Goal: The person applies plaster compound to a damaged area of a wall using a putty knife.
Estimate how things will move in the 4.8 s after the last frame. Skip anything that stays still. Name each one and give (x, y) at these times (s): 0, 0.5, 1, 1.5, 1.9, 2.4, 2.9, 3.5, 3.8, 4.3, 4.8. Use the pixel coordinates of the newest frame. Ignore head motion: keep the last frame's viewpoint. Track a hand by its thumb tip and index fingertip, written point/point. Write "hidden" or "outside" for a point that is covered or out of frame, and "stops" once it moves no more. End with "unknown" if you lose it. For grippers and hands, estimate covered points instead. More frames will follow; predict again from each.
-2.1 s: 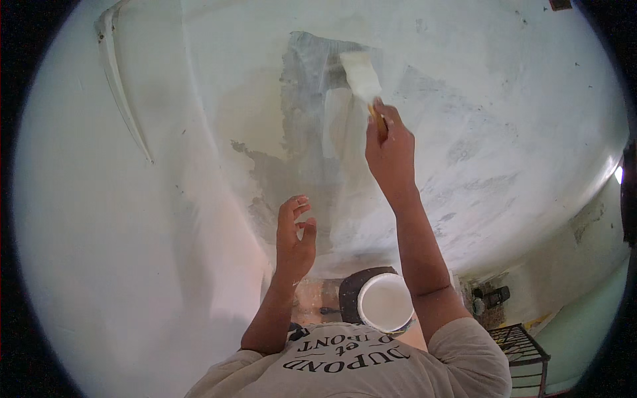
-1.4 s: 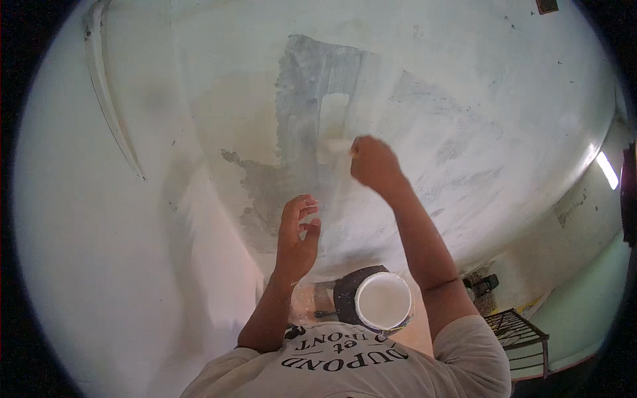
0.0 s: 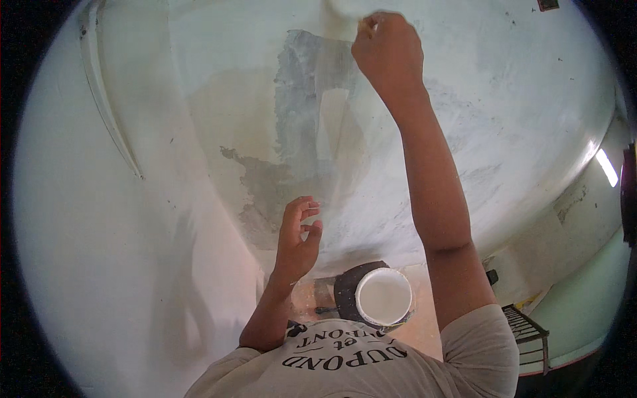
paintbrush with yellow and red handle: (356, 16) (312, 171) (312, 57) (295, 115) (288, 118) (282, 95) (277, 218) (246, 140) (258, 94) (275, 210) (267, 75)
left hand: (318, 225)/(315, 204) (298, 221)/(292, 201) (296, 224)/(291, 201) (287, 215)/(278, 192) unknown
right hand: (367, 36)/(370, 31) (316, 188)/(316, 184) (330, 59)/(332, 52) (295, 137)/(296, 133) (298, 125)/(302, 119) (287, 121)/(289, 118) (282, 223)/(287, 223) (241, 148)/(238, 158) (248, 117)/(251, 126) (266, 221)/(270, 229) (269, 103)/(264, 121)

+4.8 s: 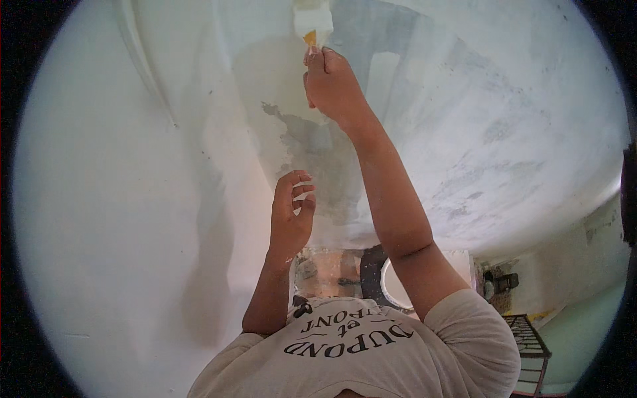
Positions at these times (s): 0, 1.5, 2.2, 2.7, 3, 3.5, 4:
paintbrush with yellow and red handle: (312, 32) (413, 297) (404, 287) (400, 290) (409, 280) (396, 295) (395, 297)
left hand: (310, 199)/(305, 175) (401, 306)/(399, 300) (389, 314)/(387, 309) stops
right hand: (313, 59)/(307, 77) (408, 299)/(406, 305) (406, 284)/(407, 285) (403, 286)/(404, 287) (406, 280)/(407, 282) (390, 309)/(391, 313) (396, 306)/(396, 312)

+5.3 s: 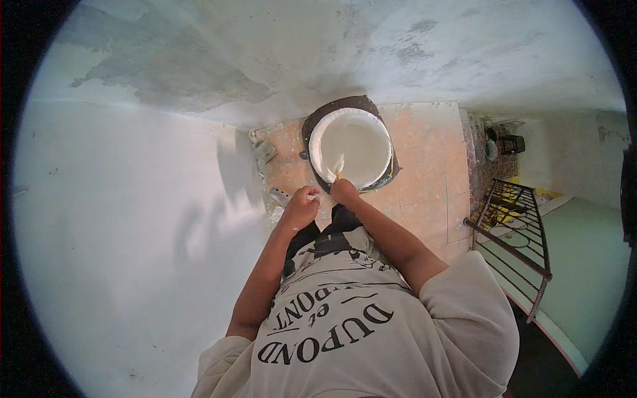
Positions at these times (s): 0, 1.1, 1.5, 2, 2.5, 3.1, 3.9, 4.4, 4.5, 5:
paintbrush with yellow and red handle: (338, 171) (334, 164) (337, 138) (302, 139) (203, 132) (73, 98) (105, 92) (144, 101) (157, 96) (214, 119)
left hand: (318, 200)/(317, 192) (321, 191)/(313, 177) (336, 170)/(326, 161) (317, 154)/(325, 156) (215, 146)/(225, 142) (83, 103)/(92, 99) (108, 97)/(116, 98) (156, 108)/(170, 98) (169, 106)/(183, 98) (224, 134)/(232, 125)
right hand: (334, 185)/(337, 189) (338, 181)/(336, 187) (341, 164)/(336, 171) (318, 169)/(310, 173) (272, 144)/(274, 159) (159, 106)/(170, 120) (131, 113)/(137, 118) (173, 122)/(140, 112) (185, 119)/(156, 109) (238, 147)/(225, 130)

